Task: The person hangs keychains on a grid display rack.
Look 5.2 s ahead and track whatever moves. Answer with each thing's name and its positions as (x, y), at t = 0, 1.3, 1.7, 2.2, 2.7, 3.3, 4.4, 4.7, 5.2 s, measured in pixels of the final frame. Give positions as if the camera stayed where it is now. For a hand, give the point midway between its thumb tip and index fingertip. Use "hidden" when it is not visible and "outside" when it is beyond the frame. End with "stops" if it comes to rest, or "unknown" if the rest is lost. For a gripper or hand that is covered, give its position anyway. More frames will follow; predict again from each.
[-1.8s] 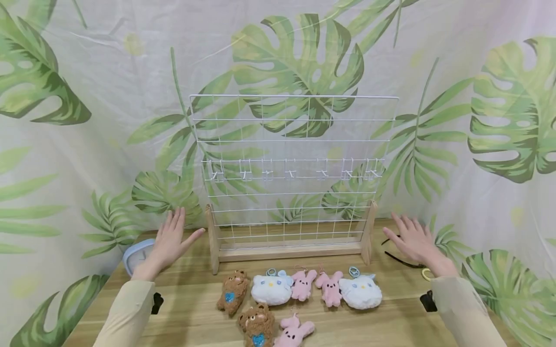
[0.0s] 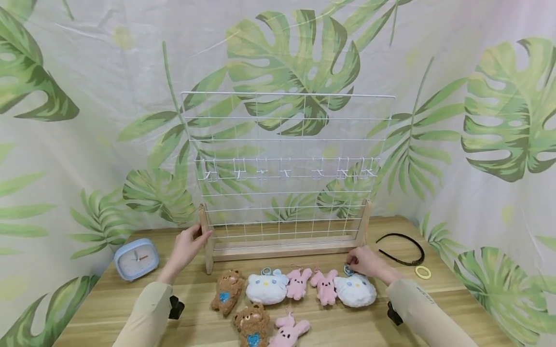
white cat plush keychain: (355, 291) (355, 291) (355, 291) (355, 291) (356, 291) (357, 257) (368, 203) (369, 206) (362, 203)
right hand: (337, 264) (339, 264) (340, 265) (341, 261) (346, 257) (352, 237) (369, 173) (366, 172) (361, 171)

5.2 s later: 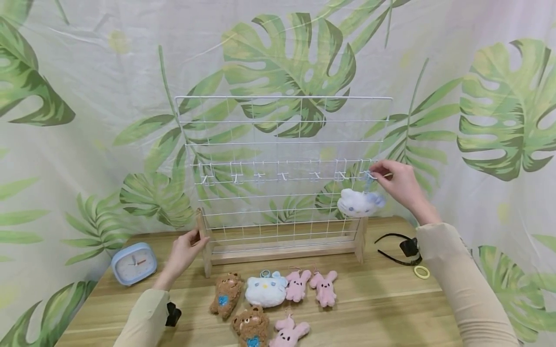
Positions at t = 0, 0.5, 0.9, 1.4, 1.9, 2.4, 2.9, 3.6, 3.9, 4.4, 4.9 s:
pink bunny plush keychain: (325, 289) (325, 289) (325, 289) (325, 289) (325, 289) (325, 289) (324, 290) (326, 290) (328, 290) (328, 277) (331, 254)
right hand: (359, 172) (361, 174) (367, 180) (340, 230) (308, 258) (304, 261) (307, 262) (312, 255) (316, 254) (318, 246) (323, 218)

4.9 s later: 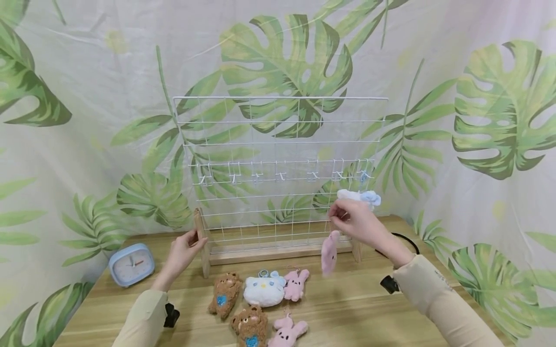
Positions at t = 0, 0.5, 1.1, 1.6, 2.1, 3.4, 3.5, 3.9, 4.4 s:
pink bunny plush keychain: (329, 254) (338, 217) (336, 210) (333, 208) stops
right hand: (321, 217) (334, 185) (335, 175) (330, 174) (334, 176) (287, 264) (286, 265) (289, 263) (288, 261)

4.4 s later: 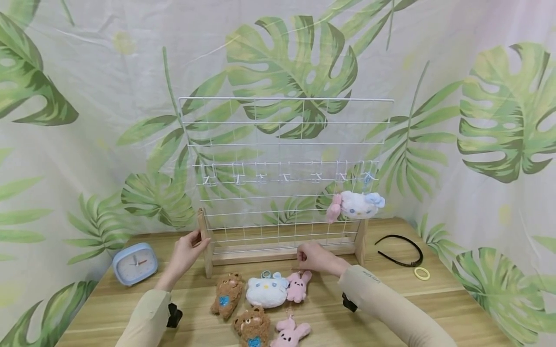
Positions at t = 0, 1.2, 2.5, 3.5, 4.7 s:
pink bunny plush keychain: (297, 286) (297, 288) (305, 256) (321, 210) (314, 207)
right hand: (291, 262) (292, 260) (299, 226) (313, 174) (293, 219)

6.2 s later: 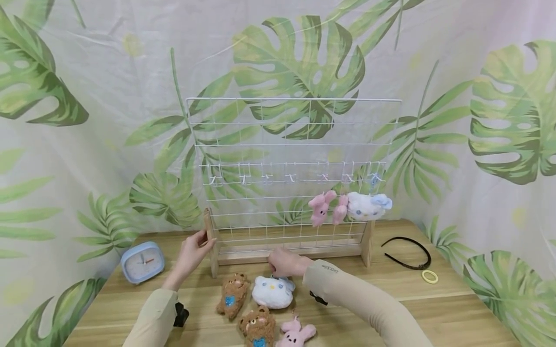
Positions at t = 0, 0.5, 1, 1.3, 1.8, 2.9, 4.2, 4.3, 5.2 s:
white cat plush keychain: (273, 291) (273, 291) (276, 288) (286, 269) (294, 232) (293, 209) stops
right hand: (266, 271) (266, 262) (268, 256) (270, 248) (281, 210) (283, 178) (250, 249) (245, 256) (232, 276)

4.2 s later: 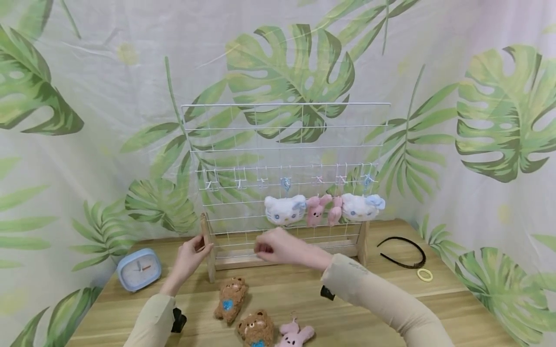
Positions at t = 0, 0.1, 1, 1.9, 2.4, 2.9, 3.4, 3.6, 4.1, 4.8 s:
brown bear plush keychain: (231, 300) (231, 300) (231, 300) (228, 303) (227, 303) (227, 303) (229, 295) (235, 285) (245, 253) (258, 213)
right hand: (247, 252) (242, 259) (230, 280) (231, 275) (233, 273) (229, 265) (223, 256) (224, 250) (235, 220) (249, 177)

